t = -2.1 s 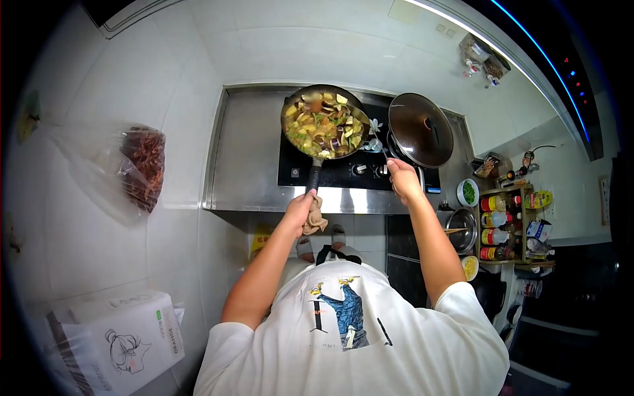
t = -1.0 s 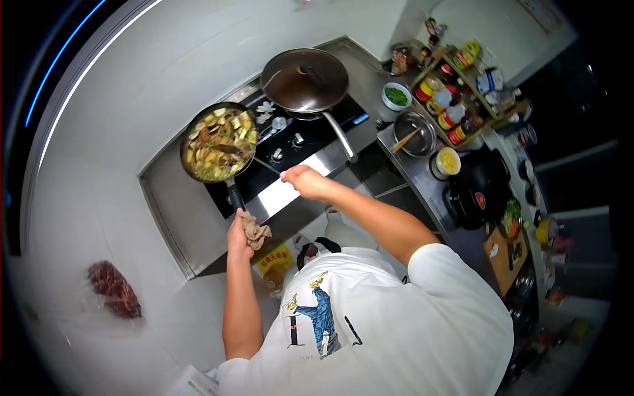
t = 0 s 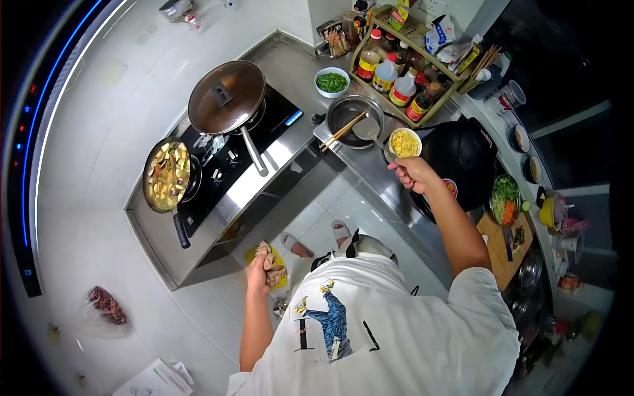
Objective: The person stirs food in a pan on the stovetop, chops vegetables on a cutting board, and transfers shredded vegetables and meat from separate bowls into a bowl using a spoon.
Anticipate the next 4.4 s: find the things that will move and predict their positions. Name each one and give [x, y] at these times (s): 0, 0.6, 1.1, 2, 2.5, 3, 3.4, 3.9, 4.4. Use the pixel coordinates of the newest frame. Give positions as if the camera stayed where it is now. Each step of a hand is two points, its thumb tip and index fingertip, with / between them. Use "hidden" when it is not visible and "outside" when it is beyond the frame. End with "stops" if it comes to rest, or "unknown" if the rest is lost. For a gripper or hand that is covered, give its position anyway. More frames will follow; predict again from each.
metal spatula: [378, 145] [365, 139] [366, 139] stops
beige cloth: [271, 266] [278, 274] [274, 264] [221, 209] [219, 219] [173, 261] stops
glass pan lid: [226, 97] [226, 97] [226, 97] [226, 97] [226, 97] [226, 97] [225, 96] [159, 160] [158, 178]
left hand: [263, 252]/[270, 252] [272, 259]/[279, 258] [266, 247]/[275, 248] [230, 212]/[219, 204] [222, 226]/[219, 220] [174, 253]/[171, 251] [179, 229]/[188, 229] stops
right hand: [397, 161]/[393, 167] [381, 159]/[376, 167] [393, 158]/[387, 170] [346, 240]/[353, 234] [323, 237]/[328, 232] [260, 196]/[264, 199] [224, 99]/[234, 81] [157, 160]/[161, 145] [157, 183]/[160, 167]

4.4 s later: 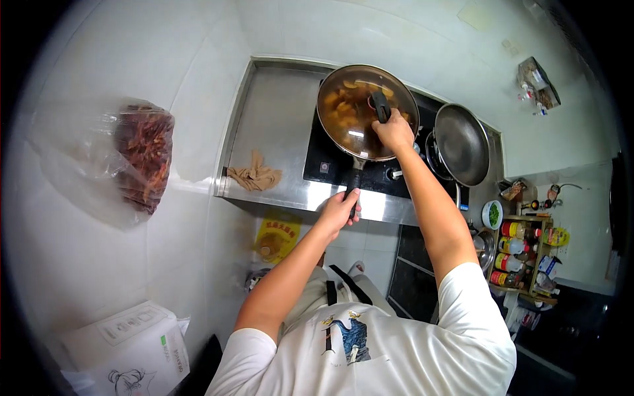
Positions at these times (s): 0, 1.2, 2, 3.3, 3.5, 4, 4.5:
glass pan lid: [368, 112] [375, 102] stops
black electric griddle lid: [479, 324] [479, 324] [479, 324] [520, 325] [520, 323] [518, 334] [521, 331]
wooden spatula: hidden [465, 362] [462, 359] [472, 347] [471, 346] [471, 347] [456, 373]
left hand: [359, 191]/[359, 201] [359, 272]/[353, 273] [447, 352]/[450, 349] [540, 347]/[544, 344] [544, 348]/[547, 341] [542, 357]/[544, 353] [460, 364]/[459, 361]
right hand: [377, 122]/[390, 114] [413, 339]/[409, 341] [452, 354]/[448, 355] [452, 352]/[450, 350] [451, 352]/[447, 351] [452, 356]/[446, 354] [438, 381]/[436, 377]

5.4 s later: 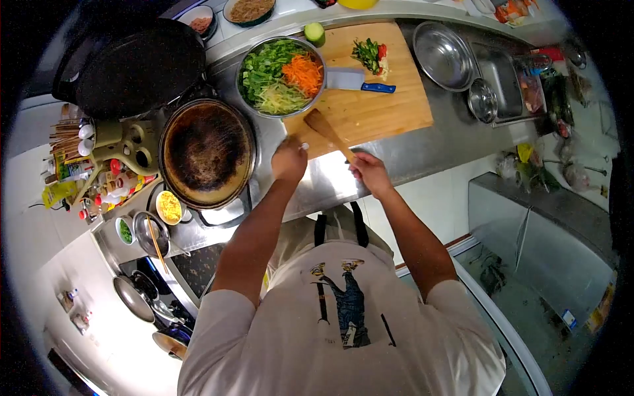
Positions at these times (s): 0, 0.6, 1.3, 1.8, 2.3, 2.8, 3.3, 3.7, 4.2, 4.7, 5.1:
crumpled white tissue: [304, 147] [307, 180] [301, 183] [342, 161] [407, 149] [424, 141] [443, 117] stops
blue-handled cleaver: [355, 81] [355, 81] [355, 81] [355, 81] [355, 81] [355, 81] [355, 81] [355, 81] [355, 81] [349, 81] [390, 92]
left hand: [304, 148]/[301, 142] [307, 183]/[302, 179] [305, 184]/[301, 184] [343, 166]/[341, 163] [409, 153]/[405, 152] [425, 142]/[422, 137] [369, 196]/[370, 194] [298, 233]/[302, 229] [279, 255]/[282, 254] [315, 253]/[317, 252] [360, 182]/[353, 177]
right hand: [355, 159]/[351, 157] [360, 127]/[364, 127] [369, 151]/[370, 150] [407, 148]/[398, 151] [519, 96]/[520, 91] [428, 139]/[422, 139] [447, 111]/[442, 111] [425, 107]/[417, 103] [377, 134]/[376, 128] [372, 91]/[368, 81] [405, 116]/[409, 107]

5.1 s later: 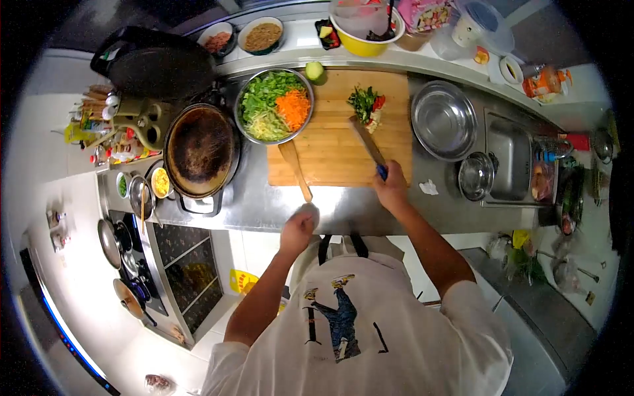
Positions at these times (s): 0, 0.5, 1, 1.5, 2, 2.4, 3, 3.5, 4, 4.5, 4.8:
blue-handled cleaver: [369, 146] [398, 131] [392, 118] [375, 115] [368, 133] [226, 181] [125, 215] [121, 203] [113, 202] [120, 206] [212, 182]
chopped chilies and garlic: [367, 106] [367, 106] [378, 104] [369, 93] [364, 102] [215, 133] [134, 190] [139, 199] [144, 194] stops
left hand: [313, 220]/[309, 214] [377, 134]/[360, 93] [391, 116]/[383, 89] [376, 99]/[374, 88] [368, 108]/[366, 96] [205, 148]/[196, 139] [130, 195]/[129, 190] [127, 192]/[127, 193] [123, 197]/[124, 195] [107, 210]/[110, 208] [117, 204]/[123, 200]
right hand: [376, 173]/[384, 165] [397, 156]/[396, 161] [388, 146]/[389, 149] [371, 137]/[373, 136] [367, 153]/[368, 150] [250, 185]/[255, 177] [143, 214]/[146, 213] [144, 201]/[148, 197] [140, 202]/[144, 198] [157, 217]/[161, 211] [253, 208]/[261, 201]

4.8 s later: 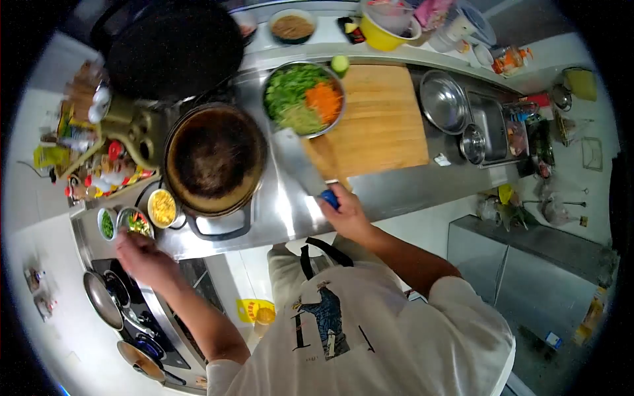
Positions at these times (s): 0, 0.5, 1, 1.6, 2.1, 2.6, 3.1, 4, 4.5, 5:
blue-handled cleaver: [302, 165] [442, 109] [425, 107] [418, 115] stops
large steel mixing bowl: [444, 102] [444, 102] [444, 102] [435, 107] [376, 146] [377, 145] [379, 144] [379, 145] [389, 144] [389, 144]
steel bowl of shredded vegetables: [303, 99] [303, 99] [303, 99] [303, 99] [303, 99] [303, 99] [303, 99] [303, 99] [303, 106] [335, 125]
left hand: [127, 233]/[134, 226] [373, 174]/[368, 170] [349, 160]/[347, 158] [335, 162]/[336, 165] [338, 169]/[340, 172] [339, 185]/[339, 178] [319, 182]/[320, 177] [300, 131]/[305, 130] [301, 143]/[301, 140] [326, 167]/[329, 167]
right hand: [320, 202]/[324, 193] [417, 145]/[423, 135] [410, 142]/[416, 132] [441, 141]/[439, 149] [405, 166]/[409, 173] [408, 161]/[410, 172] [411, 158]/[413, 170] [403, 167]/[400, 180] [417, 153]/[416, 151] [364, 147]/[353, 124]

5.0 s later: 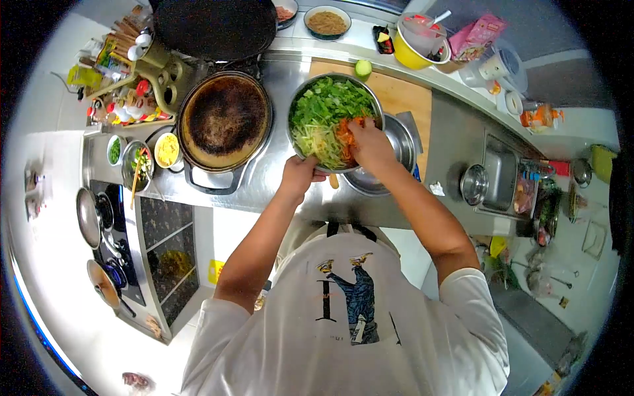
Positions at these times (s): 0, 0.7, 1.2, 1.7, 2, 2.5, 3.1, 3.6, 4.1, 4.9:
steel bowl of shredded vegetables: [335, 122] [333, 132] [319, 135] [339, 138] [345, 140] [329, 135] [348, 142] [348, 142] [320, 132] [337, 131]
handful of shredded carrot: [351, 130] [400, 140] [387, 160] [387, 160] [387, 160] [387, 160] [387, 160] [387, 160] [387, 160] hidden
handful of shredded zucchini: hidden hidden hidden [336, 162] [338, 159] [396, 160] [386, 176] stops
handful of chopped leafy greens: hidden hidden hidden hidden hidden hidden [357, 121] [366, 118] [401, 129] [383, 161]
left hand: [315, 156]/[318, 158] [317, 166]/[319, 168] [306, 170]/[308, 170] [322, 171]/[323, 174] [328, 173]/[332, 176] [315, 169]/[319, 173] [327, 176]/[329, 178] [326, 174]/[332, 176] [303, 167]/[307, 170] [314, 163]/[317, 165]
right hand: [356, 149]/[352, 125] [397, 138]/[393, 125] [396, 150]/[394, 148] [344, 169]/[334, 145] [342, 161]/[337, 147] [392, 166]/[394, 148] [358, 136]/[361, 109] [370, 129]/[372, 107] [395, 141]/[398, 129] [389, 156]/[388, 155]

